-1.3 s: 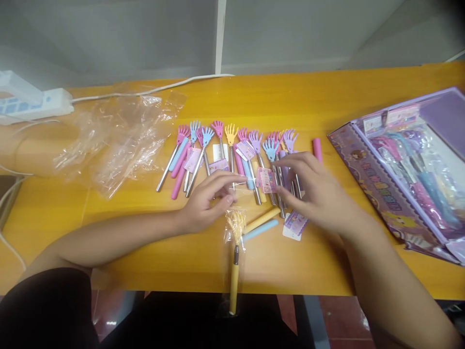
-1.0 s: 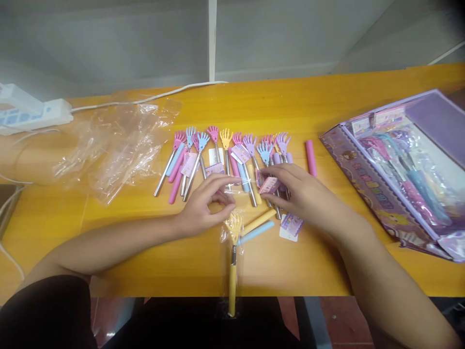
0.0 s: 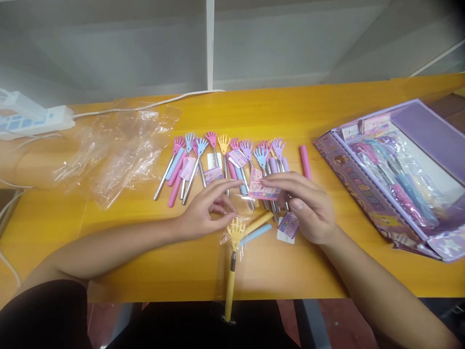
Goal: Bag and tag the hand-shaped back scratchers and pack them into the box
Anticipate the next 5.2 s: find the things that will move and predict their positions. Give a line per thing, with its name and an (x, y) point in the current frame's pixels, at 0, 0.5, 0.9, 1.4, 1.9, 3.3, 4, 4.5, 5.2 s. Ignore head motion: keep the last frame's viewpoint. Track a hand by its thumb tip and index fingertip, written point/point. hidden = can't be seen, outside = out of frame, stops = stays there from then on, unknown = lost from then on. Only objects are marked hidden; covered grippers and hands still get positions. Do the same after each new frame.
pink paper tag: (264, 191) (264, 187) (255, 190) (255, 191) (251, 194) (246, 202) (240, 210) stops
left hand: (234, 217)/(243, 184) (236, 222)/(249, 187) (236, 224)/(249, 186) (235, 223)/(248, 185) (235, 222)/(247, 185) (239, 226)/(252, 187) (239, 224)/(254, 187) stops
right hand: (288, 198)/(262, 187) (277, 192)/(272, 190) (269, 200)/(261, 195) (264, 195)/(265, 191) (264, 197)/(257, 190) (262, 202)/(250, 197) (259, 208)/(246, 205) (261, 210)/(249, 207) (259, 212)/(248, 208)

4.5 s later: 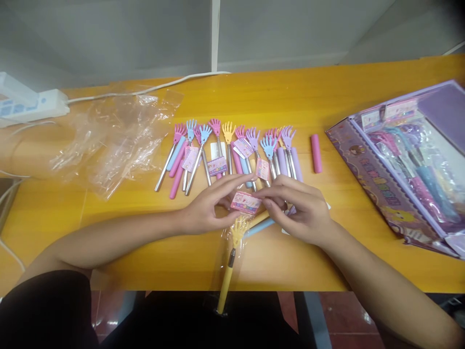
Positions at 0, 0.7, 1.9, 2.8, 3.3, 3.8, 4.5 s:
left hand: (242, 216)/(256, 177) (241, 215)/(259, 179) (245, 212)/(251, 212) (244, 209)/(246, 213) (245, 209)/(245, 214) (246, 212)/(253, 217) (248, 215)/(253, 213)
right hand: (266, 202)/(254, 199) (265, 205)/(253, 200) (261, 197)/(259, 196) (260, 205)/(253, 201) (258, 210)/(250, 206) (261, 214)/(254, 215) (262, 218)/(253, 213)

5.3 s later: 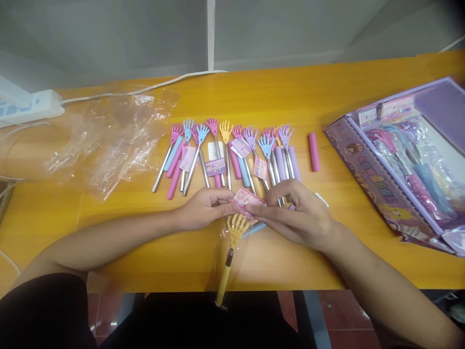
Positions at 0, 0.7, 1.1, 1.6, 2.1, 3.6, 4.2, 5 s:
yellow back scratcher in clear bag: (229, 260) (233, 253) (234, 255) (235, 256) (235, 263) (244, 267) (246, 251) (439, 157)
pink paper tag: (246, 203) (242, 189) (243, 193) (244, 194) (241, 201) (241, 205) (231, 190) (442, 41)
left hand: (245, 209)/(247, 212) (241, 199)/(247, 197) (242, 204)/(248, 199) (243, 205)/(247, 200) (245, 216)/(253, 200) (245, 212)/(247, 208) (233, 193)/(238, 192) (226, 196)/(237, 205)
right hand: (258, 213)/(251, 208) (284, 192)/(295, 214) (276, 187)/(272, 203) (288, 182)/(272, 171) (253, 202)/(267, 218) (274, 189)/(255, 195) (259, 219)/(248, 203) (428, 136)/(422, 143)

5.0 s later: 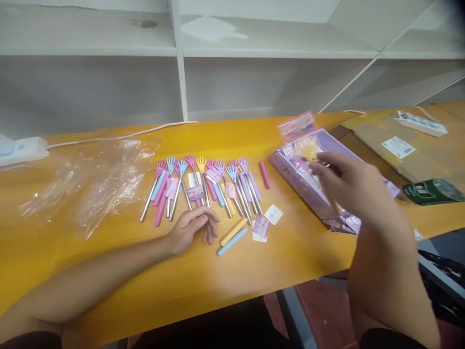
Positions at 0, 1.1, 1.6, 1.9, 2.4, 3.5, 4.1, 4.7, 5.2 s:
yellow back scratcher in clear bag: (322, 176) hidden (316, 186) stops
pink paper tag: (296, 126) (296, 149) stops
yellow back scratcher with metal shaft: hidden hidden hidden hidden hidden (250, 186) (262, 179) (269, 179) (271, 178)
yellow handle sleeve: (233, 232) (233, 232) (233, 232) (233, 232) (233, 227) (230, 228) (226, 234) (214, 212) (219, 214)
left hand: (208, 216)/(218, 223) (218, 233)/(220, 239) (218, 245)/(224, 252) (219, 251)/(226, 252) (220, 249)/(227, 245) (220, 242)/(224, 242) (216, 243)/(227, 232) (214, 223)/(216, 228) (217, 224)/(221, 228)
right hand: (313, 166)/(314, 169) (270, 165)/(272, 171) (229, 192)/(239, 200) (226, 207)/(237, 209) (248, 183)/(254, 192) (248, 191)/(256, 194) (247, 178)/(261, 196) (254, 175)/(249, 187) (260, 176)/(260, 194)

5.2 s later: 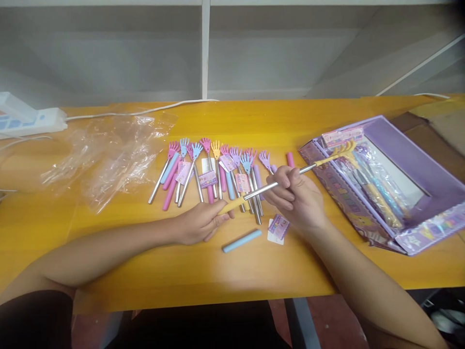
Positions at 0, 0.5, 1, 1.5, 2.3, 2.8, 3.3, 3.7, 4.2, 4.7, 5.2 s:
yellow back scratcher with metal shaft: (305, 170) (309, 172) (287, 186) (284, 195) (296, 173) (290, 176) (285, 180) (280, 186) (262, 196) (261, 198) (256, 203)
yellow handle sleeve: (231, 206) (233, 206) (225, 213) (216, 220) (236, 201) (237, 201) (235, 204) (235, 206) (233, 208) (233, 210) (231, 215)
left hand: (227, 216)/(231, 220) (228, 214)/(230, 220) (233, 219)/(219, 228) (224, 200)/(224, 208) (226, 206)/(229, 218) (228, 207)/(227, 220) (229, 211)/(227, 222) (227, 212)/(229, 223) (227, 214)/(230, 223) (227, 216)/(232, 225) (228, 222)/(225, 230)
right hand: (292, 166)/(286, 189) (287, 175)/(282, 194) (257, 195)/(255, 210) (254, 203)/(250, 218) (340, 150)/(316, 161) (316, 160)/(317, 151) (306, 153)/(295, 161) (306, 159)/(287, 168) (282, 177)/(263, 178) (280, 181)/(262, 181) (274, 185)/(257, 185)

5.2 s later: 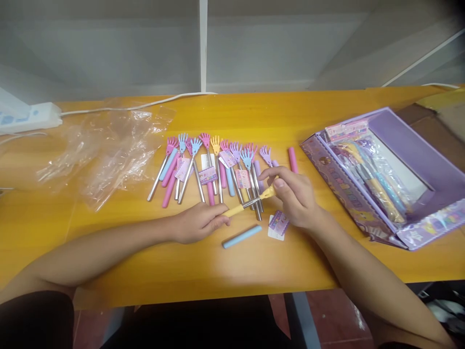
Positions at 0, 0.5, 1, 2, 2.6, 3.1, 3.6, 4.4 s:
yellow back scratcher with metal shaft: (257, 200) (251, 206) (237, 213) (243, 210) (233, 198) (234, 193) (251, 173) (290, 153)
yellow handle sleeve: (232, 211) (228, 219) (209, 228) hidden (243, 215) (244, 210) (257, 205) (282, 174)
clear plastic bag: hidden hidden hidden hidden hidden (129, 145) (163, 79) (264, 155)
left hand: (228, 218)/(225, 227) (231, 225)/(221, 231) (232, 222)/(224, 231) (238, 228)/(240, 228) (216, 189)/(216, 187) (145, 146)/(138, 151) (164, 152)/(174, 118) (194, 200)/(223, 184)
right hand: (276, 181)/(258, 181) (269, 188)/(252, 184) (248, 200)/(238, 191) (240, 236)/(246, 225) (238, 222)/(257, 229) (239, 213)/(259, 221) (253, 190)/(250, 205) (262, 172)/(272, 177)

